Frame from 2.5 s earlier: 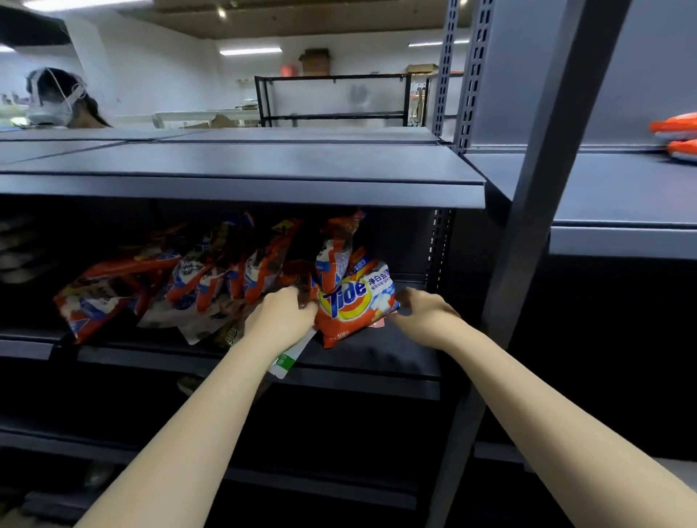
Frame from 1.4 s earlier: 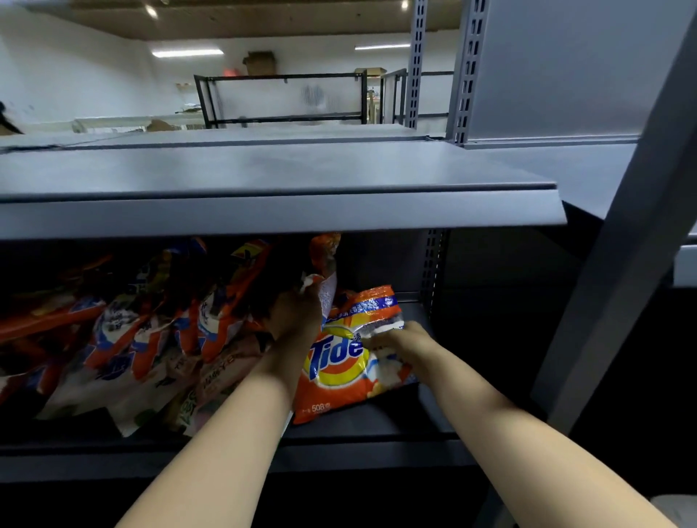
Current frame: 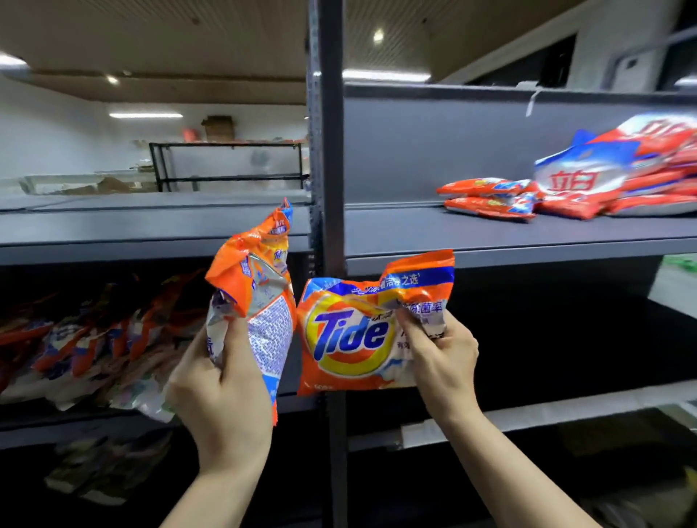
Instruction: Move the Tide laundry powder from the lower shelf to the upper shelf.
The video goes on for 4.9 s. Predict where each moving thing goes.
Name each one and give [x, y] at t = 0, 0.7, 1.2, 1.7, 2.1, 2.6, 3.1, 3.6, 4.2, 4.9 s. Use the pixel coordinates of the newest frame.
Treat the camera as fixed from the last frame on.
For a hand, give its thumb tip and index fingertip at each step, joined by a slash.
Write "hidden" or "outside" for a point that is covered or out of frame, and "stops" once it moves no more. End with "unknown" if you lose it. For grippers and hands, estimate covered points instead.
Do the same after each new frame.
orange Tide powder bag: [370, 324] [579, 172] [537, 206] [536, 210] [537, 206] [542, 203] stops
orange Tide powder bag: [256, 305] [477, 185] [518, 135] [528, 178] [514, 174] stops
orange Tide powder bag: [153, 321] [153, 321] [153, 321] [153, 321] [153, 321] [153, 321] [153, 321] [153, 321] [153, 321] [165, 301]
left hand: [233, 312]/[249, 327] [479, 188]/[477, 224] [525, 130]/[515, 158] [532, 178]/[525, 163] [504, 179]/[493, 179] [461, 198]/[447, 200] [346, 308]/[341, 310] [189, 358]/[180, 354] [152, 350]/[131, 332] [161, 322]/[137, 305]
right hand: [399, 308]/[399, 312] [622, 152]/[616, 167] [555, 189]/[558, 184] [551, 199]/[548, 193] [554, 202]/[553, 191] [525, 211]/[523, 202] [411, 307]/[406, 294] [267, 360]/[273, 346] [241, 332]/[253, 320] [239, 315]/[245, 307]

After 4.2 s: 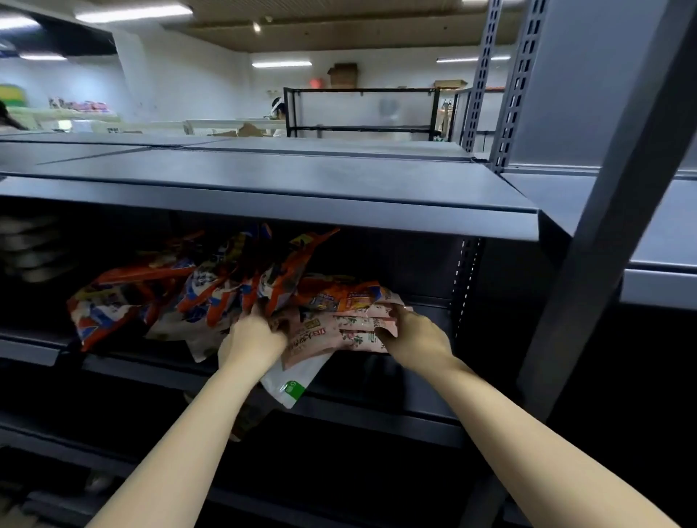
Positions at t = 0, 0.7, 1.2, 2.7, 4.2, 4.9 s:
orange Tide powder bag: [340, 294] [336, 294] [357, 270] [466, 373] outside outside
orange Tide powder bag: [289, 272] [290, 265] [295, 268] [342, 325] outside outside
left hand: [279, 326]/[259, 298] [289, 291]/[266, 266] [303, 289]/[280, 260] [324, 324]/[338, 310] outside outside
right hand: [378, 325]/[391, 310] [368, 296]/[375, 285] [398, 234]/[386, 237] [527, 308]/[505, 310] outside outside

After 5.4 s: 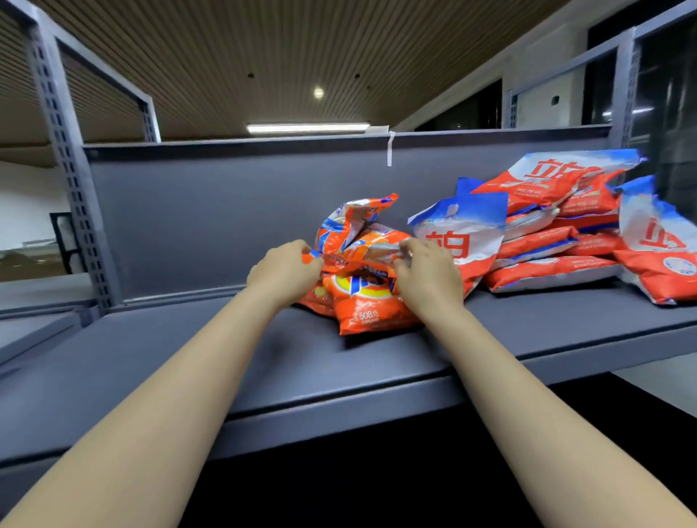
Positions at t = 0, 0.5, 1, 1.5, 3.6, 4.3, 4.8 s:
orange Tide powder bag: [372, 251] [390, 257] stops
left hand: [315, 257]/[310, 253] [194, 311]/[196, 316] outside outside outside outside outside
right hand: [401, 257]/[405, 244] [300, 311]/[315, 294] outside outside outside outside outside

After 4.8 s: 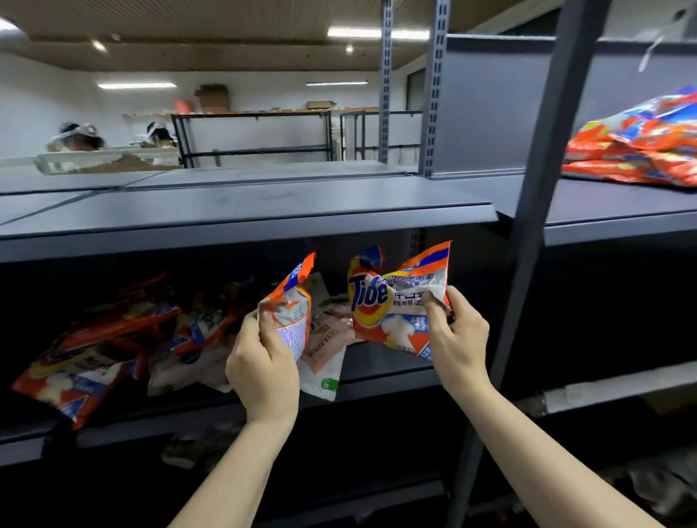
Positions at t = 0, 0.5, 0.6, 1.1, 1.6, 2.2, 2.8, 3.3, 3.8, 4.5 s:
orange Tide powder bag: [397, 302] [596, 304] [657, 289] outside outside outside outside stops
orange Tide powder bag: [288, 310] [435, 305] [491, 282] outside outside outside [689, 107] [685, 106] outside outside
left hand: [263, 312]/[273, 328] [388, 299]/[395, 309] [432, 272]/[438, 291] outside/[692, 169] outside [695, 79]/[689, 105] [687, 98]/[672, 100] outside/[695, 114] outside/[679, 115] outside
right hand: [427, 290]/[417, 295] [642, 305]/[630, 307] outside/[694, 290] outside outside outside outside/[693, 141] outside outside outside

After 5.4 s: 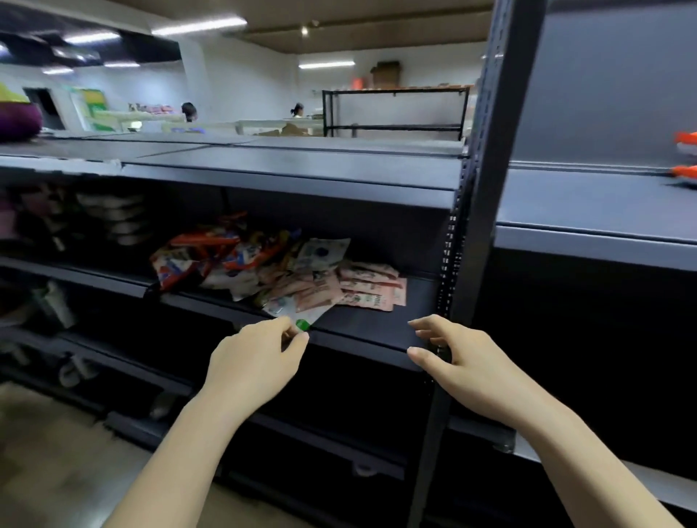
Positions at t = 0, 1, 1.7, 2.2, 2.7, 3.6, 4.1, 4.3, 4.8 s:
orange Tide powder bag: [256, 253] [256, 253] [250, 247] [249, 231] [255, 249] [271, 234] [294, 257] [310, 266] [449, 306]
orange Tide powder bag: [205, 236] [205, 236] [204, 227] [206, 228] [206, 235] [178, 221] [195, 237] [188, 237] [231, 209]
left hand: [308, 325]/[303, 336] [191, 262]/[188, 260] [213, 251]/[206, 228] [201, 244]/[201, 224] [199, 232]/[180, 234] [166, 223]/[166, 230] [187, 236]/[181, 250] [181, 237]/[179, 250] [209, 199]/[227, 213]
right hand: [406, 346]/[402, 321] [262, 269]/[280, 260] [243, 252]/[259, 255] [253, 224]/[249, 235] [248, 248]/[263, 244] [277, 217]/[277, 225] [308, 240]/[298, 259] [325, 249]/[320, 262] [506, 303]/[485, 317]

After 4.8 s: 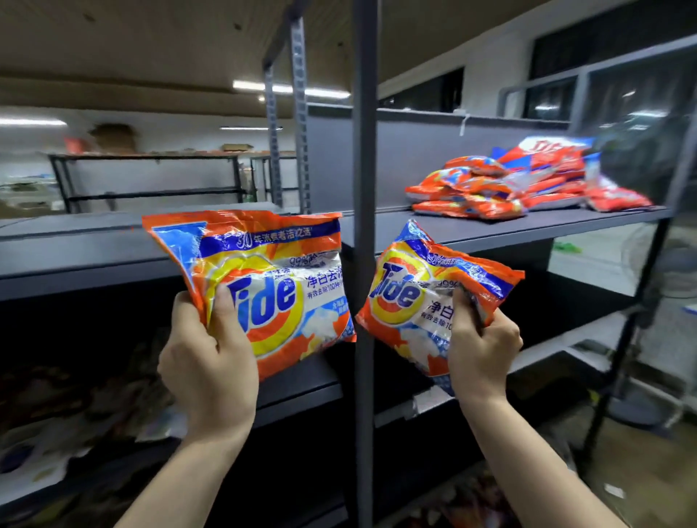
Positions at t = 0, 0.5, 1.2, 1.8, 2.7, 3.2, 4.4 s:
orange Tide powder bag: [432, 303] [538, 214] [473, 195] [469, 197] [461, 197] [461, 197] hidden
orange Tide powder bag: [261, 288] [429, 203] [453, 155] [463, 159] [457, 161] [457, 161] hidden
left hand: [223, 287]/[222, 300] [408, 195]/[397, 206] [437, 146]/[433, 157] [452, 157]/[440, 168] [450, 188]/[435, 189] [384, 266]/[367, 268] outside
right hand: [461, 287]/[450, 300] [560, 202]/[547, 210] [477, 190]/[494, 170] [466, 204]/[480, 196] [479, 200]/[485, 190] [421, 269]/[421, 257] [71, 396]/[92, 368]

